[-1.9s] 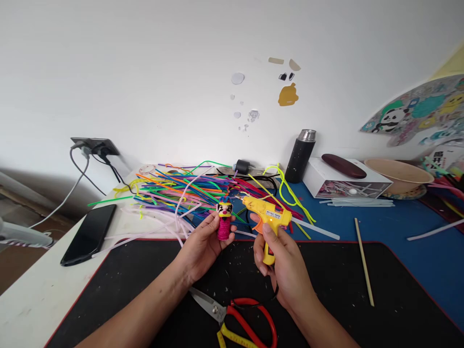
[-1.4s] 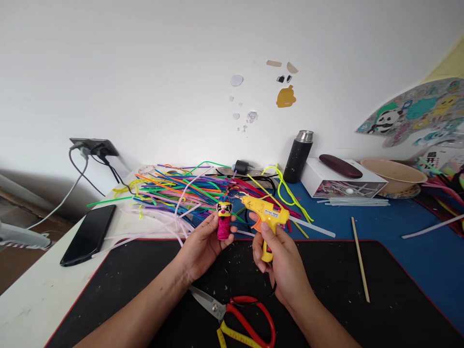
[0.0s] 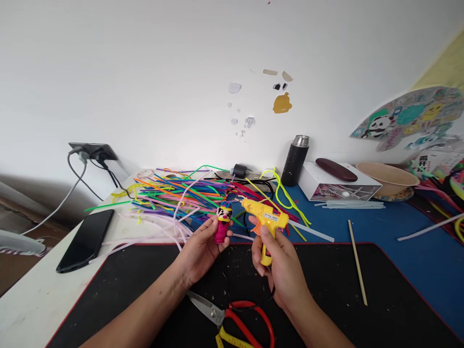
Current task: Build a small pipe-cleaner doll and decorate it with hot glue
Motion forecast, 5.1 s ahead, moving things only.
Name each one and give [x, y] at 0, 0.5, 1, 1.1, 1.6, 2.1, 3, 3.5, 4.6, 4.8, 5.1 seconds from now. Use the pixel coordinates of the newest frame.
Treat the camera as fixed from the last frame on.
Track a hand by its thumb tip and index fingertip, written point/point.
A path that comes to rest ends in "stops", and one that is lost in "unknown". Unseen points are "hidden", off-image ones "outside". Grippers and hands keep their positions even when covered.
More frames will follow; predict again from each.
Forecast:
small magenta pipe-cleaner doll: [223, 223] [219, 220] [217, 216] [215, 216] [217, 217] [217, 218] [220, 221] stops
yellow hot glue gun: [267, 218] [267, 216] [266, 221] [269, 226] [306, 259] [319, 258] [321, 253] [323, 261] stops
left hand: [221, 220]/[222, 219] [217, 216]/[219, 215] [214, 214]/[215, 215] [214, 214]/[214, 215] [215, 215]/[216, 213] [214, 215]/[218, 215] [217, 217]/[220, 217] stops
right hand: [261, 222]/[248, 221] [261, 219]/[251, 217] [257, 224]/[249, 227] [261, 229]/[253, 235] [302, 260]/[287, 261] [325, 251]/[303, 261] [326, 245]/[311, 250] [326, 266]/[324, 278] [235, 230]/[233, 234] [233, 218]/[231, 224] [234, 211]/[232, 217]

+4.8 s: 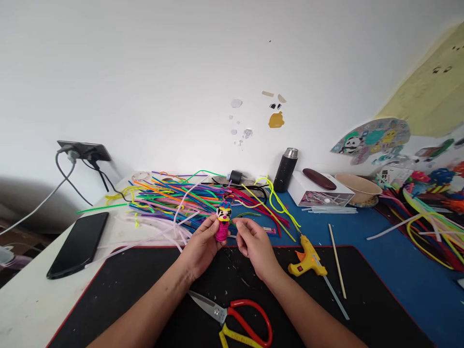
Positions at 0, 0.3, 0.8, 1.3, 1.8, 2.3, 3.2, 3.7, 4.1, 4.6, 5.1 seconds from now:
small magenta pipe-cleaner doll: [223, 222] [224, 222] [229, 223] [231, 224] [231, 225] [231, 225] [240, 232] [229, 217] [232, 217] [235, 218] [236, 219]
left hand: [222, 222]/[219, 218] [222, 221]/[220, 218] [224, 223]/[224, 220] [229, 227]/[227, 222] [230, 226]/[225, 225] [235, 231]/[225, 226] [236, 240]/[230, 239] [234, 227]/[222, 224] [236, 230]/[224, 224] [238, 231]/[229, 227] [238, 232]/[230, 225]
right hand: [237, 219]/[232, 225] [237, 213]/[233, 220] [241, 218]/[234, 224] [234, 226]/[230, 226] [234, 227]/[231, 228] [237, 226]/[234, 225] [249, 214]/[244, 216] [240, 223]/[236, 225] [236, 227]/[234, 226] stops

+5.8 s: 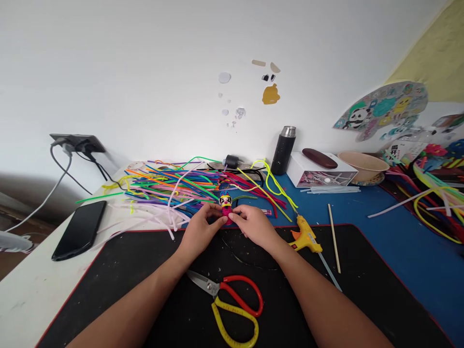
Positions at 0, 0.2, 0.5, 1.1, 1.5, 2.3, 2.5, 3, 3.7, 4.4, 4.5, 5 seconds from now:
left hand: [227, 217]/[222, 211] [227, 220]/[224, 216] [228, 221]/[226, 217] [225, 221]/[226, 219] [222, 217]/[223, 214] [222, 216]/[223, 217] [223, 217]/[225, 218] [224, 220]/[228, 221] stops
right hand: [229, 214]/[229, 217] [229, 218]/[230, 224] [230, 219]/[231, 226] [231, 220]/[232, 225] [233, 208]/[233, 218] [264, 197]/[262, 199] [267, 197]/[266, 197] [268, 195]/[267, 197] [269, 187]/[270, 193] [269, 191]/[269, 195] [270, 191]/[269, 194] [268, 202]/[269, 203]

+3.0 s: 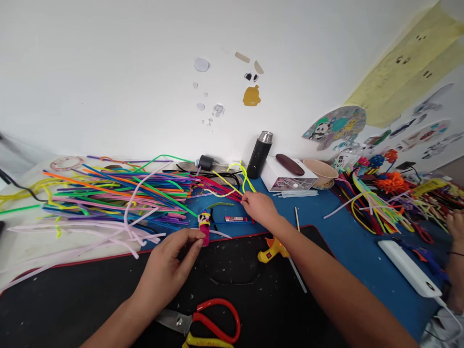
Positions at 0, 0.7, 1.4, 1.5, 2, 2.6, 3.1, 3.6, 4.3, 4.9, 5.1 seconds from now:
red pipe cleaner: hidden [229, 191] [232, 194] [232, 194] [233, 195] [230, 190] [235, 196] [227, 203] [229, 205] [231, 194] [229, 206]
right hand: [244, 201]/[243, 202] [246, 194]/[247, 199] [246, 198]/[245, 201] [246, 197]/[245, 199] [244, 208]/[245, 209] [244, 198]/[247, 207] [245, 216]/[248, 217] [240, 211]/[240, 211] [233, 225]/[237, 220] [240, 208]/[241, 208] [238, 215]/[240, 216]

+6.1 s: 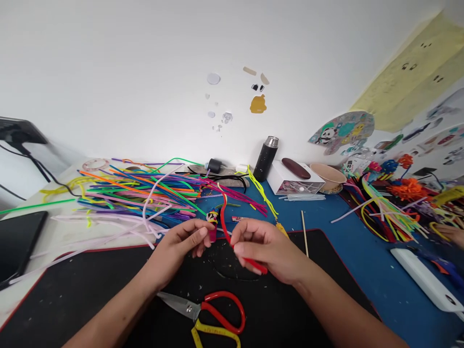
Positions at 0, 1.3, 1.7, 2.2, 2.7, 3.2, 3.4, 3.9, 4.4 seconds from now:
red pipe cleaner: [225, 227] [118, 212] [117, 240] [116, 241] [130, 239] [137, 272] [140, 278] [115, 251] [118, 246]
left hand: [210, 228]/[214, 232] [189, 210]/[191, 211] [193, 215]/[195, 214] [196, 216]/[196, 215] [203, 221]/[202, 220] [210, 225]/[206, 227] [214, 227]/[209, 229] [203, 220]/[199, 228] [207, 222]/[202, 229]
right hand: [233, 245]/[236, 243] [218, 203]/[211, 211] [213, 218]/[212, 228] [209, 228]/[212, 238] [210, 227]/[216, 238] [217, 219]/[219, 229] [217, 218]/[219, 229] [214, 220]/[211, 224] [203, 235]/[204, 226]

